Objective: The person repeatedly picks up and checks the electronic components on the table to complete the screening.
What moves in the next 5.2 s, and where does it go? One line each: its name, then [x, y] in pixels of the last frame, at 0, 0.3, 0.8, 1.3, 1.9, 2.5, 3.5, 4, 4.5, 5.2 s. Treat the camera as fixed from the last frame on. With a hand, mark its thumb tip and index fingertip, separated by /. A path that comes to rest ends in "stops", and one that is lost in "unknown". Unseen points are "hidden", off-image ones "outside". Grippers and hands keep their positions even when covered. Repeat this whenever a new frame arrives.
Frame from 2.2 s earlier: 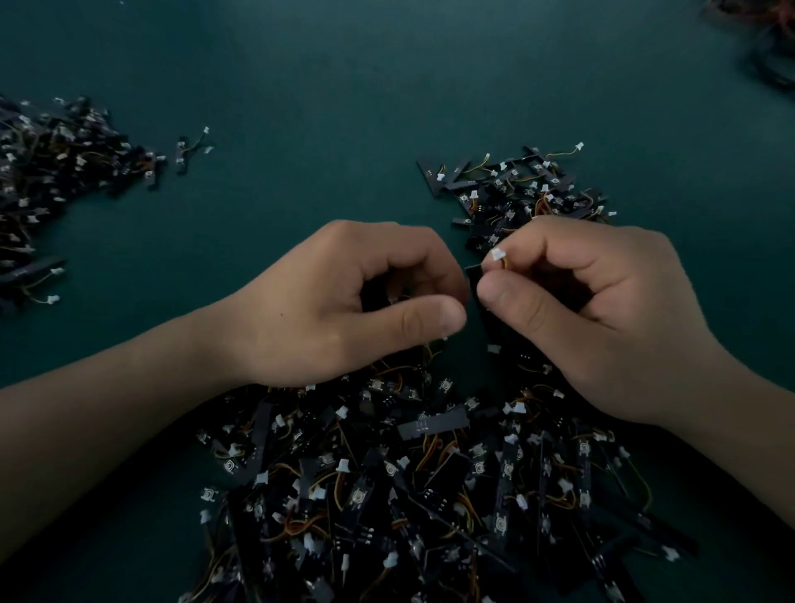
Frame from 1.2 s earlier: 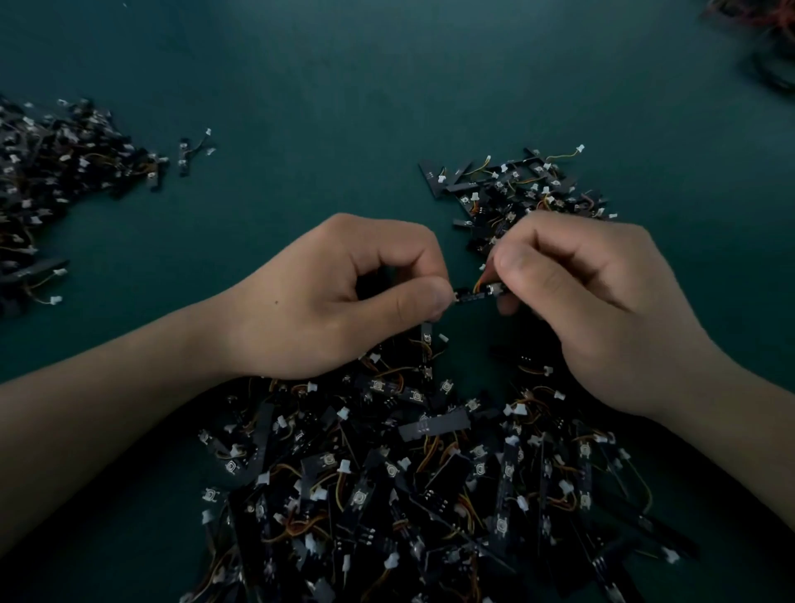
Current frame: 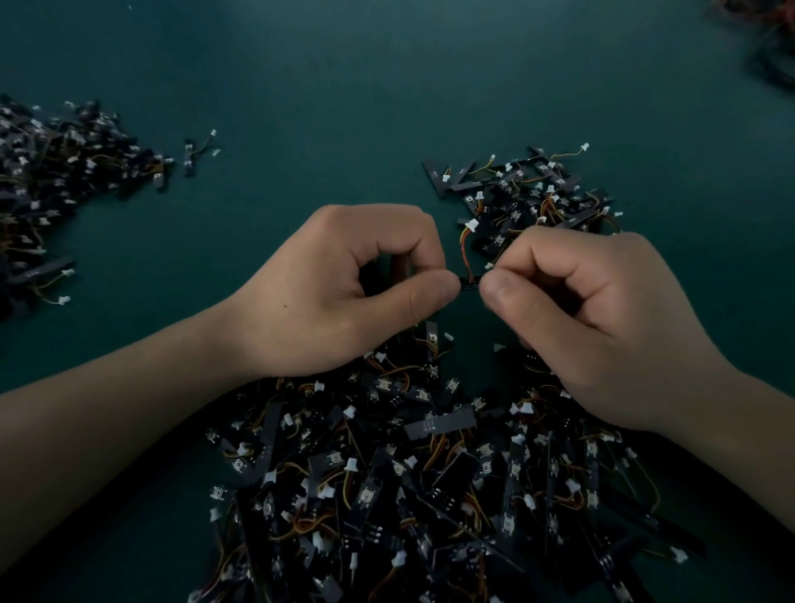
small black circuit strip with wire and white plug: [470, 282] [468, 287] [480, 327] hidden hidden hidden hidden hidden hidden hidden
small black circuit strip with wire and white plug: hidden hidden hidden hidden [457, 318] [474, 285] [469, 294] [469, 302] [468, 314] hidden
left hand: [453, 275]/[419, 298] [450, 279]/[418, 302] [456, 301]/[424, 327] [454, 343]/[447, 342] [449, 272]/[439, 282] [460, 281]/[455, 318] [453, 282]/[408, 306] [449, 292]/[408, 314] [449, 300]/[404, 319] [444, 341]/[467, 317]
right hand: [486, 274]/[500, 318] [482, 281]/[501, 324] [486, 320]/[552, 358] [533, 227]/[499, 233] [477, 304]/[483, 337] [501, 257]/[502, 293] [486, 286]/[504, 337] [487, 290]/[507, 343] [480, 307]/[510, 357] [535, 226]/[490, 222]

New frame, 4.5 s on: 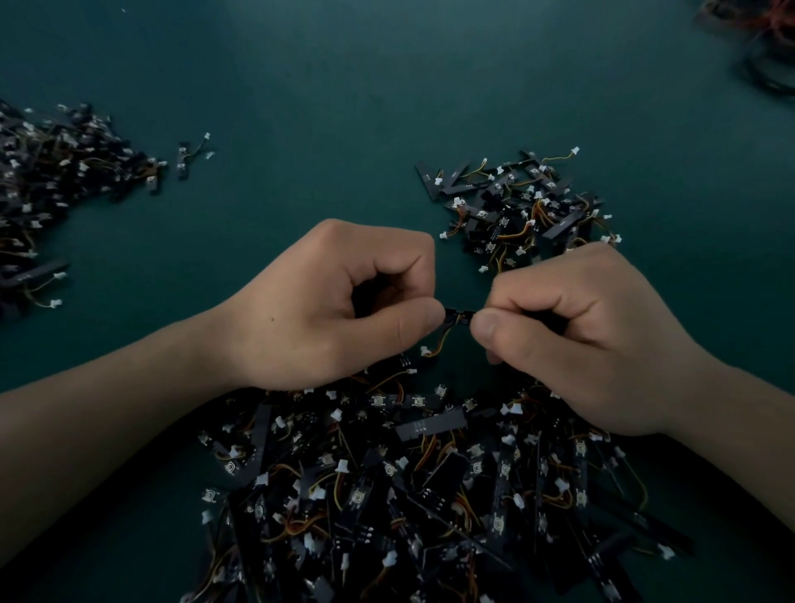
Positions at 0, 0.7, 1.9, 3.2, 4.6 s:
small black circuit strip with wire and white plug: hidden hidden [453, 308] [460, 288] hidden
left hand: [440, 302]/[395, 321] [436, 343]/[459, 319] [455, 286]/[459, 262] [443, 277]/[433, 312] [426, 343]/[448, 344]
right hand: [470, 309]/[501, 358] [523, 229]/[480, 225] [461, 296]/[462, 324] [479, 281]/[493, 318] [534, 215]/[514, 227]

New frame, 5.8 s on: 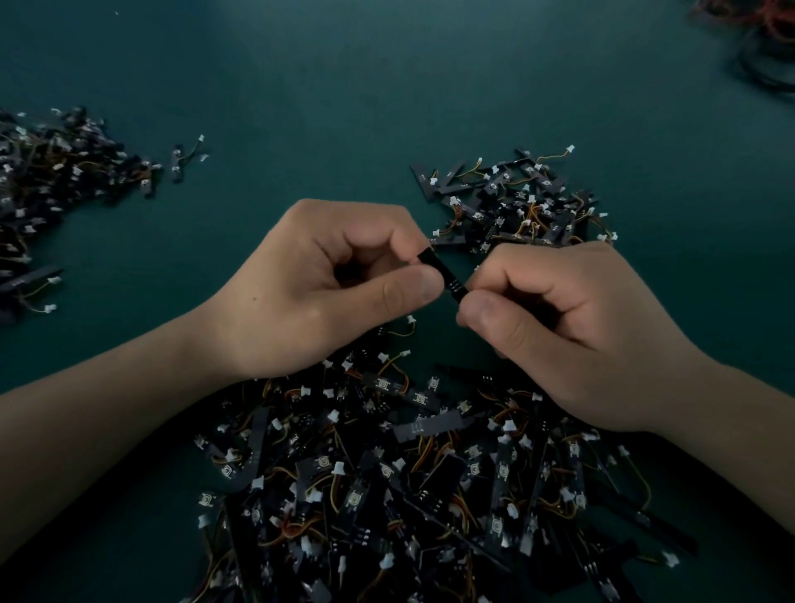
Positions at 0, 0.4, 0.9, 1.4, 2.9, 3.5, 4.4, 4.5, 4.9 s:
small black circuit strip with wire and white plug: [446, 276] [453, 268] [450, 285] [455, 296] hidden hidden hidden hidden hidden
small black circuit strip with wire and white plug: hidden hidden hidden hidden [432, 333] [457, 277] [431, 260] [428, 242] [449, 269]
left hand: [433, 275]/[409, 294] [433, 263]/[423, 284] [430, 269]/[419, 305] [439, 287]/[416, 324] [422, 332]/[422, 332] [441, 280]/[419, 290] [421, 253]/[458, 251] [415, 237]/[459, 232] [432, 267]/[480, 246]
right hand: [464, 289]/[472, 327] [480, 265]/[467, 307] [458, 286]/[482, 311] [469, 291]/[491, 319] [492, 249]/[479, 276] [480, 261]/[481, 296] [470, 283]/[462, 235] [466, 282]/[479, 270] [466, 274]/[472, 301]

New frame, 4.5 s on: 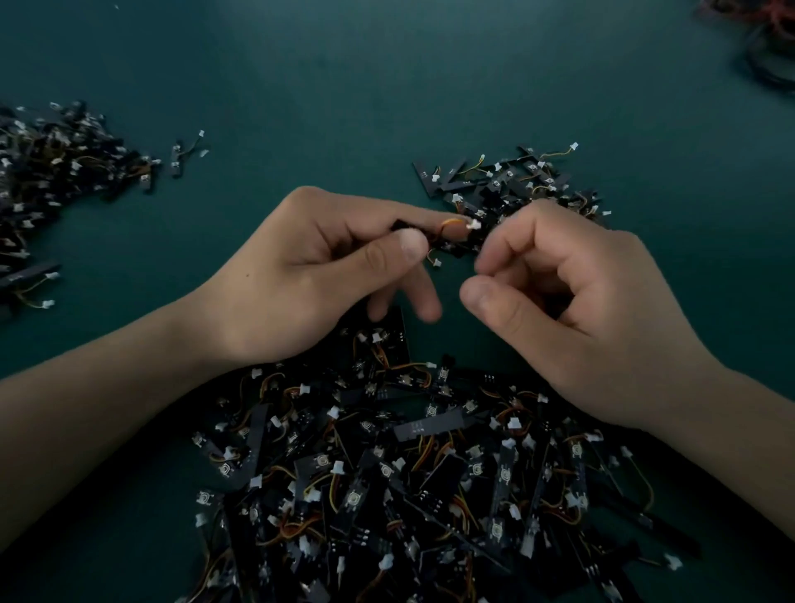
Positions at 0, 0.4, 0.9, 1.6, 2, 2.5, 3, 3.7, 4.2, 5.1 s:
small black circuit strip with wire and white plug: [430, 239] [451, 267] [447, 287] [451, 285] [446, 297] hidden hidden hidden hidden hidden
small black circuit strip with wire and white plug: hidden hidden hidden hidden hidden hidden hidden hidden [452, 309] [474, 292]
left hand: [416, 234]/[461, 229] [433, 265]/[483, 243] [429, 269]/[415, 294] [428, 274]/[436, 286] [433, 303]/[416, 321] [394, 357]/[461, 310] [446, 299]/[446, 309] [420, 282]/[430, 296] [413, 275]/[416, 283] [430, 345]/[450, 239]
right hand: [468, 280]/[481, 268] [468, 271]/[474, 300] [459, 284]/[488, 319] [465, 281]/[483, 327] [463, 293]/[487, 334] [530, 226]/[493, 245] [495, 256]/[490, 322] [446, 329]/[443, 298] [437, 340]/[442, 323] [502, 257]/[497, 308]

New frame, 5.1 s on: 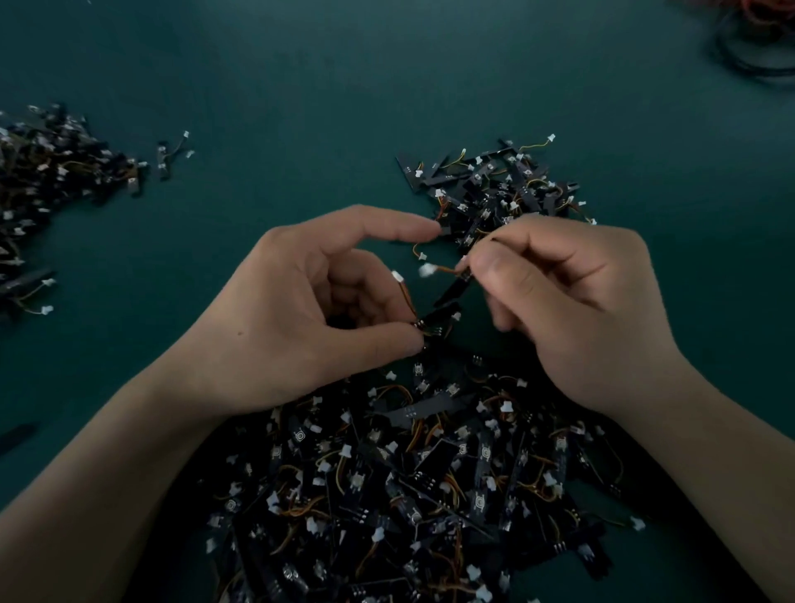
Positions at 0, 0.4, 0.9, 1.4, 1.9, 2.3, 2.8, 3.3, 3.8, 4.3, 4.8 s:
small black circuit strip with wire and white plug: [430, 318] [440, 297] [433, 283] [426, 303] [432, 291] [435, 296] hidden hidden hidden hidden hidden
small black circuit strip with wire and white plug: hidden hidden hidden hidden hidden hidden [435, 327] [435, 298] [445, 290] [436, 294] [423, 311]
left hand: [418, 336]/[433, 236] [425, 309]/[421, 245] [416, 279]/[411, 295] [406, 302]/[394, 326] [410, 268]/[406, 318] [419, 283]/[406, 320] [429, 336]/[437, 332] [423, 291]/[423, 297] [426, 301]/[424, 306] [421, 304]/[407, 319] [412, 315]/[391, 324]
right hand: [482, 251]/[479, 299] [476, 261]/[468, 324] [456, 277]/[455, 307] [449, 294]/[445, 317] [457, 263]/[458, 322] [453, 282]/[472, 331] [491, 240]/[463, 269] [443, 300]/[444, 324] [449, 281]/[460, 293] [444, 293]/[457, 311] [436, 311]/[463, 338]

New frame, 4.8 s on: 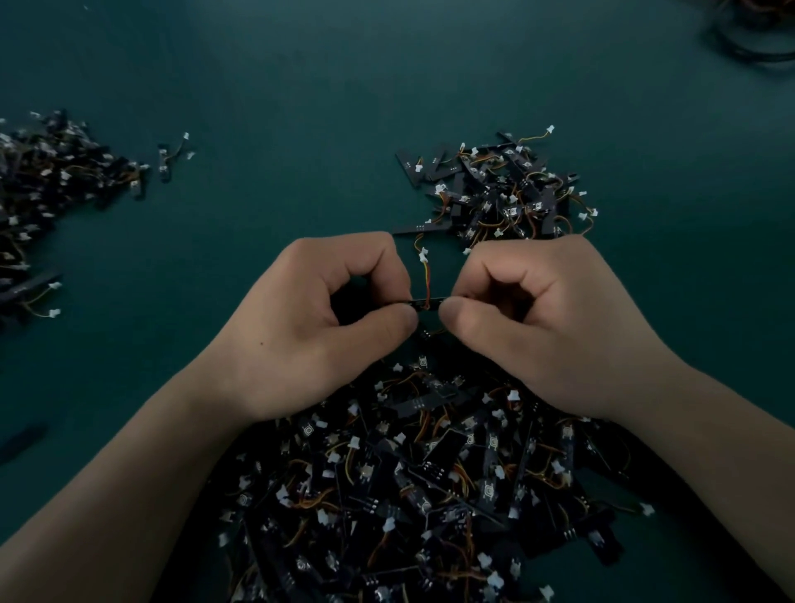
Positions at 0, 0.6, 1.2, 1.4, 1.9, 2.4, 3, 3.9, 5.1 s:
small black circuit strip with wire and white plug: [427, 303] [447, 296] hidden hidden hidden hidden hidden hidden hidden
small black circuit strip with wire and white plug: hidden hidden hidden hidden hidden hidden [451, 337] [453, 277] [475, 166]
left hand: [416, 308]/[395, 318] [424, 313]/[423, 302] [429, 299]/[428, 308] [413, 281]/[422, 276] [417, 310]/[434, 309] [412, 312]/[433, 306] [432, 291]/[444, 281] [434, 279]/[427, 286] [369, 302]/[438, 273]
right hand: [440, 304]/[467, 329] [459, 293]/[497, 328] [482, 235]/[473, 279] [472, 242]/[467, 303] [455, 261]/[462, 310] [454, 280]/[446, 294] [443, 307]/[443, 324] [469, 278]/[479, 284] [501, 217]/[466, 237]

